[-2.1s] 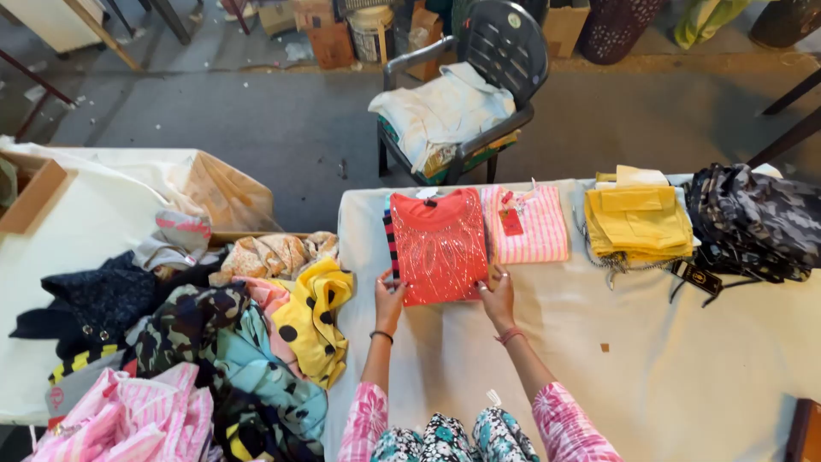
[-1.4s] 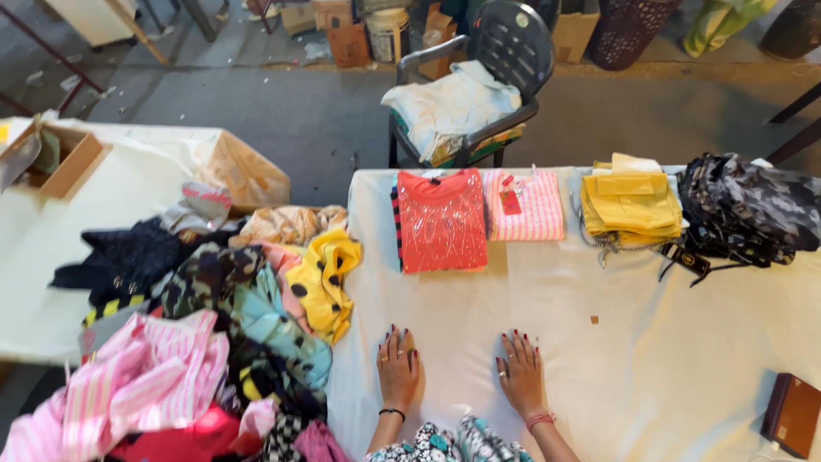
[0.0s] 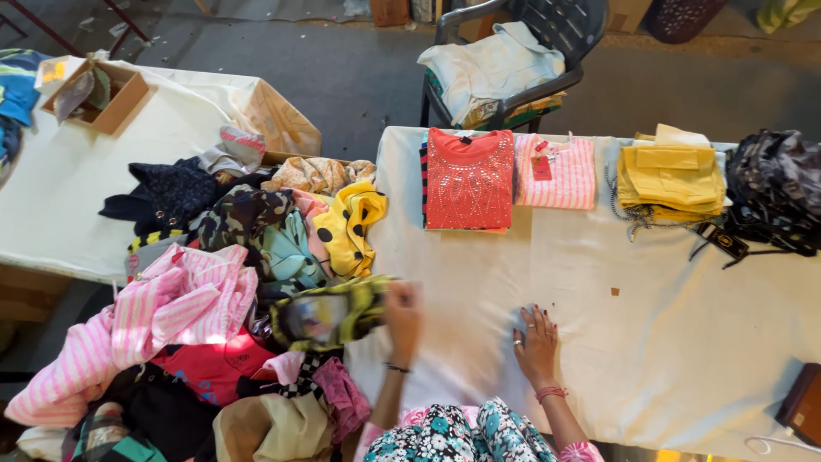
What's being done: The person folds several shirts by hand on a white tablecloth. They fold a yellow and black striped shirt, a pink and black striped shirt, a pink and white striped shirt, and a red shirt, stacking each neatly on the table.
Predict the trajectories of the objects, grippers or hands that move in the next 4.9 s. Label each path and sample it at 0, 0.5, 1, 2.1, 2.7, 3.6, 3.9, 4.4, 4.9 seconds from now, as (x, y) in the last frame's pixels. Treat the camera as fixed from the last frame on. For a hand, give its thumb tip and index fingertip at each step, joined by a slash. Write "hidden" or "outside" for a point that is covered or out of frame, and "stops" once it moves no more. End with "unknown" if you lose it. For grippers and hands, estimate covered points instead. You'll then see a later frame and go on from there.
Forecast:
yellow and black striped shirt: (331, 314) (499, 309) (468, 303) (532, 298) (495, 301) (485, 326) (494, 325) (481, 315) (483, 306)
left hand: (417, 286)/(408, 298) (523, 364)/(527, 348) (461, 330)/(456, 321) (487, 283)/(479, 266) (414, 339)/(421, 332) (415, 323)/(405, 315) (449, 268)/(425, 258) (423, 259)/(416, 257) (417, 239)/(407, 231)
right hand: (515, 330)/(523, 307) (518, 345)/(526, 327) (469, 359)/(474, 323) (630, 285)/(627, 276) (561, 375)/(558, 362) (572, 348)/(574, 347) (565, 261)/(565, 273) (581, 267)/(584, 265) (568, 249)/(574, 241)

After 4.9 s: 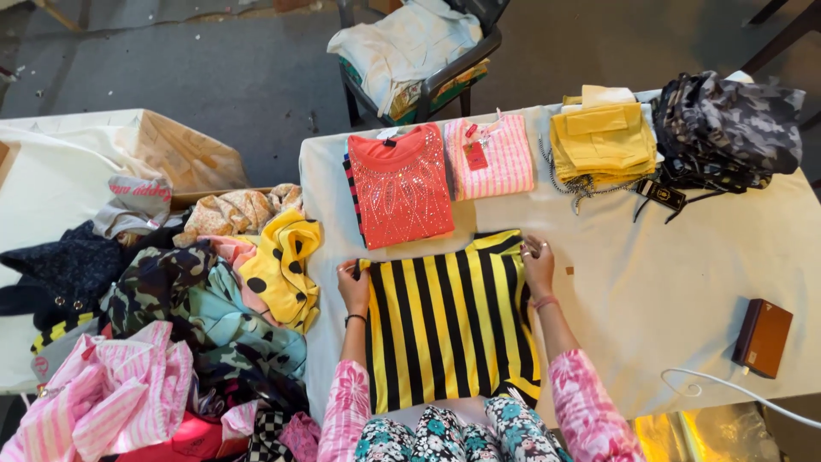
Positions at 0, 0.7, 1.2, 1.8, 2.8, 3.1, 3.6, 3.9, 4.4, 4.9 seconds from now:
left hand: (368, 266)/(356, 260) (384, 388)/(357, 382) (367, 395)/(353, 395) (356, 401)/(352, 400) (355, 401)/(356, 393) (365, 421)/(373, 399) (365, 364)/(366, 358) (363, 350)/(358, 346) (358, 377)/(355, 372) (422, 371)/(407, 345)
right hand: (524, 245)/(529, 235) (519, 359)/(533, 358) (523, 368)/(549, 353) (539, 391)/(539, 377) (546, 395)/(539, 386) (549, 401)/(540, 388) (538, 355)/(534, 354) (540, 342)/(541, 348) (537, 355)/(545, 357) (503, 373)/(509, 344)

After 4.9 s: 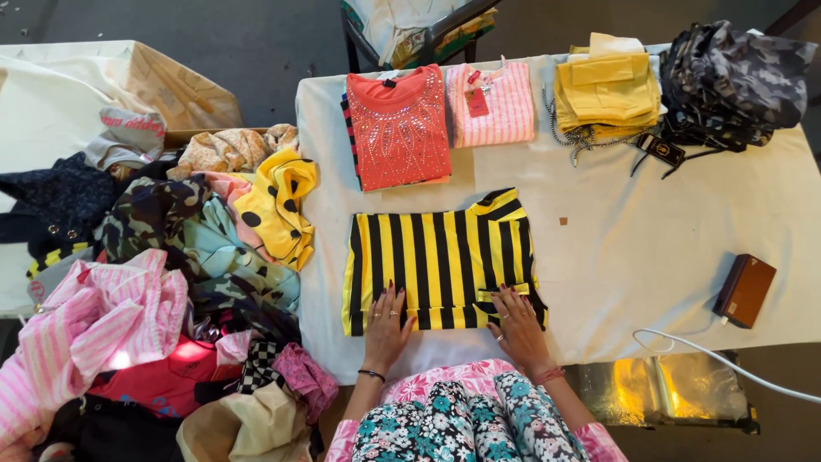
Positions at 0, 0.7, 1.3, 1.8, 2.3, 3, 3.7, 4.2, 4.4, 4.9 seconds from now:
left hand: (414, 318)/(400, 291) (418, 288)/(396, 260) (363, 225)/(361, 217) (361, 264)/(360, 257) (356, 246)/(350, 244) (364, 245)/(352, 243) (409, 265)/(386, 238) (405, 312)/(389, 290) (396, 318)/(388, 298) (378, 318)/(373, 309)
right hand: (494, 320)/(501, 292) (496, 300)/(504, 268) (509, 194)/(509, 189) (514, 255)/(513, 250) (516, 235)/(517, 224) (520, 236)/(522, 229) (483, 261)/(494, 229) (480, 334)/(484, 310) (495, 335)/(494, 315) (512, 287)/(516, 284)

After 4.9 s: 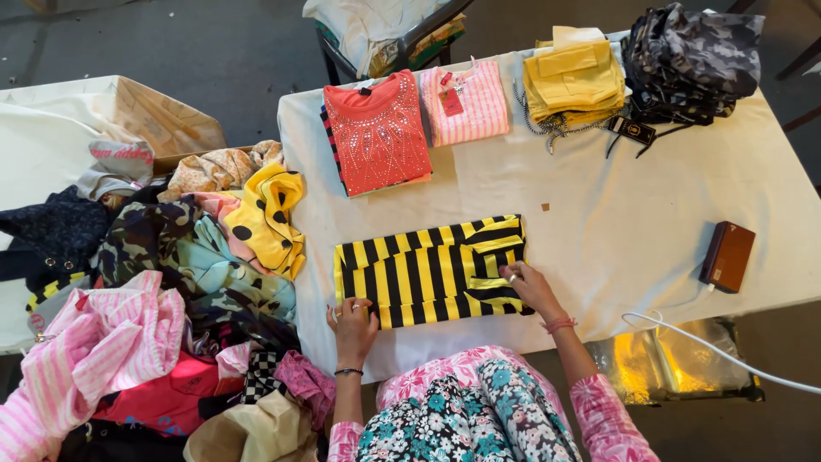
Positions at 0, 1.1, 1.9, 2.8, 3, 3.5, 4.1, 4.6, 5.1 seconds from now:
left hand: (374, 314)/(368, 306) (483, 282)/(467, 270) (507, 315)/(520, 290) (508, 314)/(520, 292) (507, 321)/(509, 308) (374, 283)/(353, 269) (350, 287)/(351, 278) (337, 280)/(327, 281) (354, 270)/(337, 281)
right hand: (504, 273)/(508, 271) (513, 277)/(521, 266) (521, 251)/(525, 248) (496, 241)/(508, 223) (476, 256)/(482, 228) (478, 259)/(483, 232) stops

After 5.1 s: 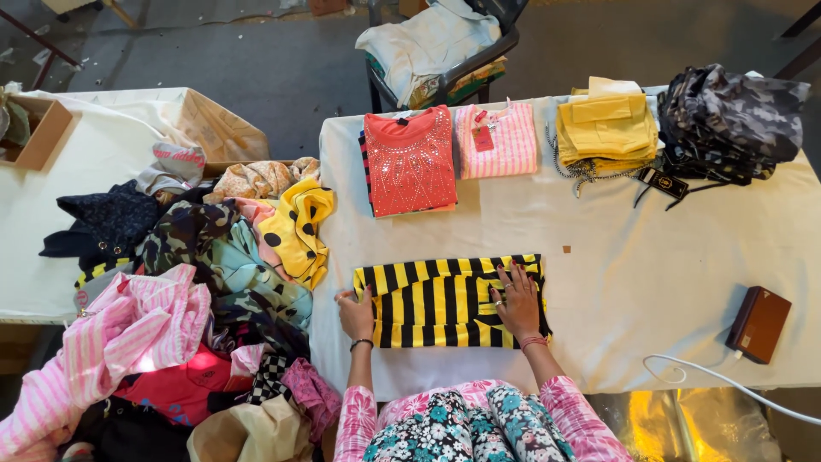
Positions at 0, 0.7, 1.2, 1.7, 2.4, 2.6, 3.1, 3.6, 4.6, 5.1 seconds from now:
yellow and black striped shirt: (450, 302) (451, 300) (452, 300) (479, 298) (494, 296) (491, 297) (493, 299) (497, 296) (470, 313) (467, 317)
left hand: (369, 285)/(351, 295) (371, 286)/(360, 302) (377, 289)/(356, 293) (429, 278)/(416, 265) (526, 329)/(527, 309) (520, 360)/(517, 317) (526, 355)/(529, 322) (509, 330)/(518, 322) (426, 298)/(424, 293) (438, 360)/(424, 329)
right hand: (493, 289)/(500, 264) (494, 289)/(501, 265) (494, 288)/(501, 264) (562, 304)/(579, 286) (570, 315)/(591, 300) (543, 298)/(561, 279) (514, 268)/(522, 245) (533, 261)/(536, 253) (519, 292)/(526, 289) (508, 353)/(516, 343)

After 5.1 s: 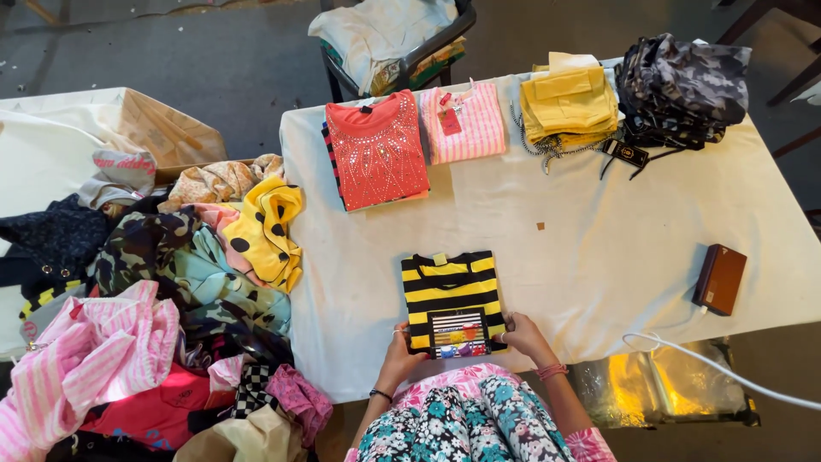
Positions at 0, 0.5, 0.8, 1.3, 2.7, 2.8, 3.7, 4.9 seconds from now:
yellow and black striped shirt: (453, 305) (456, 300) (463, 314) (463, 304) (386, 152) stops
left hand: (428, 350)/(411, 321) (416, 272)/(418, 269) (426, 291)/(427, 294) (433, 297)/(423, 297) (354, 205)/(343, 199) (351, 236)/(338, 229) (261, 338)/(239, 338) (249, 334)/(229, 337)
right hand: (495, 338)/(503, 327) (483, 268)/(482, 271) (489, 282)/(488, 282) (482, 283)/(481, 279) (439, 187)/(444, 176) (449, 214)/(455, 201) (474, 292)/(473, 269) (474, 295)/(473, 272)

